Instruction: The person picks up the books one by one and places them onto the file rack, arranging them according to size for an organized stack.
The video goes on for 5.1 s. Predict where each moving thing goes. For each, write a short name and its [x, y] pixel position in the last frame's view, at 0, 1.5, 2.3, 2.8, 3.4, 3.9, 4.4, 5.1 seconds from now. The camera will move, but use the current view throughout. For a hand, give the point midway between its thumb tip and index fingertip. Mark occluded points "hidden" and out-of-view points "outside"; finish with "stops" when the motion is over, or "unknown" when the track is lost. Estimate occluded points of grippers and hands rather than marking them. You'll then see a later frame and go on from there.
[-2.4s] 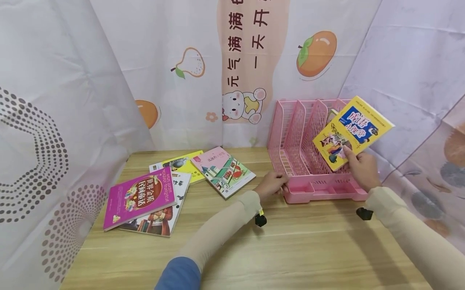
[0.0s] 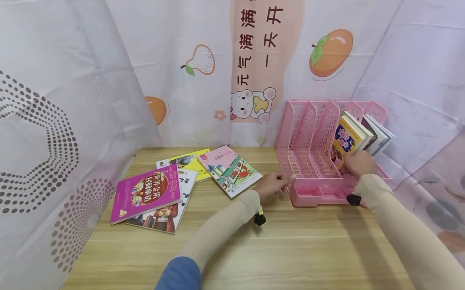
magenta fairy-tale book: [147, 193] [147, 193] [147, 193] [147, 193] [149, 191] [154, 200] [163, 201] [190, 181]
left hand: [295, 182] [246, 169] [217, 171] [177, 171] [142, 189] [144, 204] [149, 208] [179, 182]
right hand: [355, 160] [292, 156] [266, 167] [259, 173] [259, 174] [259, 176] [258, 178] [244, 183]

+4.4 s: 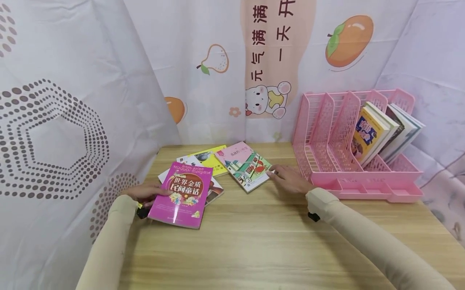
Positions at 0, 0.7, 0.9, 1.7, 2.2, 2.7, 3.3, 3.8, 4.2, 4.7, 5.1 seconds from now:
magenta fairy-tale book: [182, 193] [207, 175] [215, 175] [237, 174] [243, 171] [263, 148] [291, 140] [314, 131] [330, 127] [353, 123] [363, 123]
left hand: [170, 200] [197, 176] [205, 176] [226, 174] [230, 176] [230, 174] [250, 174] [264, 174] [270, 175] [283, 176] [294, 177]
right hand: [273, 172] [260, 177] [255, 181] [250, 181] [257, 178] [273, 163] [299, 155] [318, 151] [333, 147] [350, 147] [359, 145]

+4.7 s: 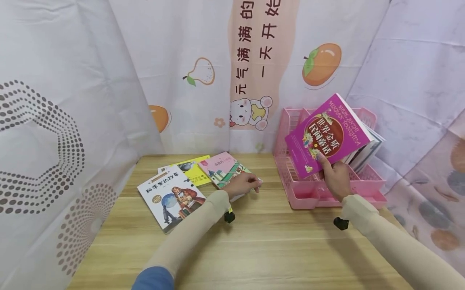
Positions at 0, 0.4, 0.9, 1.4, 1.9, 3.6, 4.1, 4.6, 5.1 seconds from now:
magenta fairy-tale book: [328, 136] [336, 136] [348, 137] [353, 137] [366, 137] hidden [340, 146] stops
left hand: [265, 185] [276, 186] [290, 186] [299, 185] [298, 185] [299, 184] [299, 184] [298, 184] [287, 181]
right hand: [325, 158] [333, 156] [345, 155] [349, 156] [363, 154] unknown

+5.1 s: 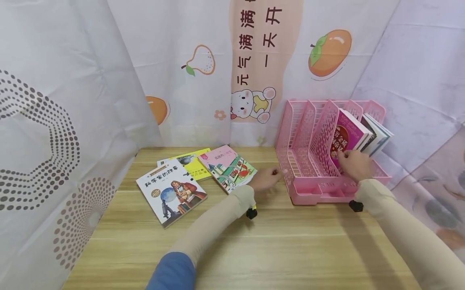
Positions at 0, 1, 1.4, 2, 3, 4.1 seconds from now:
left hand: [289, 176] [236, 172] [224, 174] [199, 178] [161, 192] [161, 191]

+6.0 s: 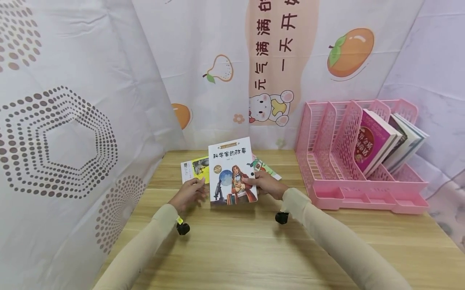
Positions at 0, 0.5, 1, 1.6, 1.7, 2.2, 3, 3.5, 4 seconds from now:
white book with scientist illustration: [232, 172] [250, 163] [270, 156] [298, 147] [302, 146] [322, 139] [359, 130] [377, 130] [387, 130]
left hand: [209, 183] [219, 184] [229, 184] [243, 184] [245, 184] [254, 184] [272, 184] [304, 185] [322, 188]
right hand: [256, 183] [267, 178] [290, 175] [315, 170] [319, 169] [338, 164] [367, 157] [381, 154] [390, 155]

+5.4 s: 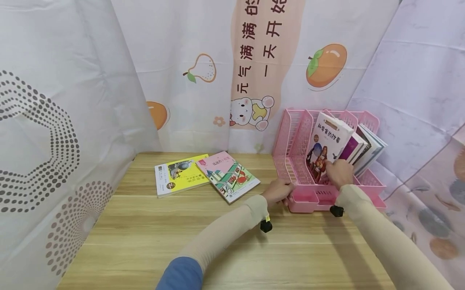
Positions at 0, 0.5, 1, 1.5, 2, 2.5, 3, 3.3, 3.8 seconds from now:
left hand: [299, 191] [299, 191] [281, 185] [248, 183] [228, 190] [227, 193] [231, 193] [232, 192] [230, 185]
right hand: [335, 167] [333, 167] [332, 169] [302, 161] [283, 162] [269, 170] [258, 176] [254, 180] [257, 184]

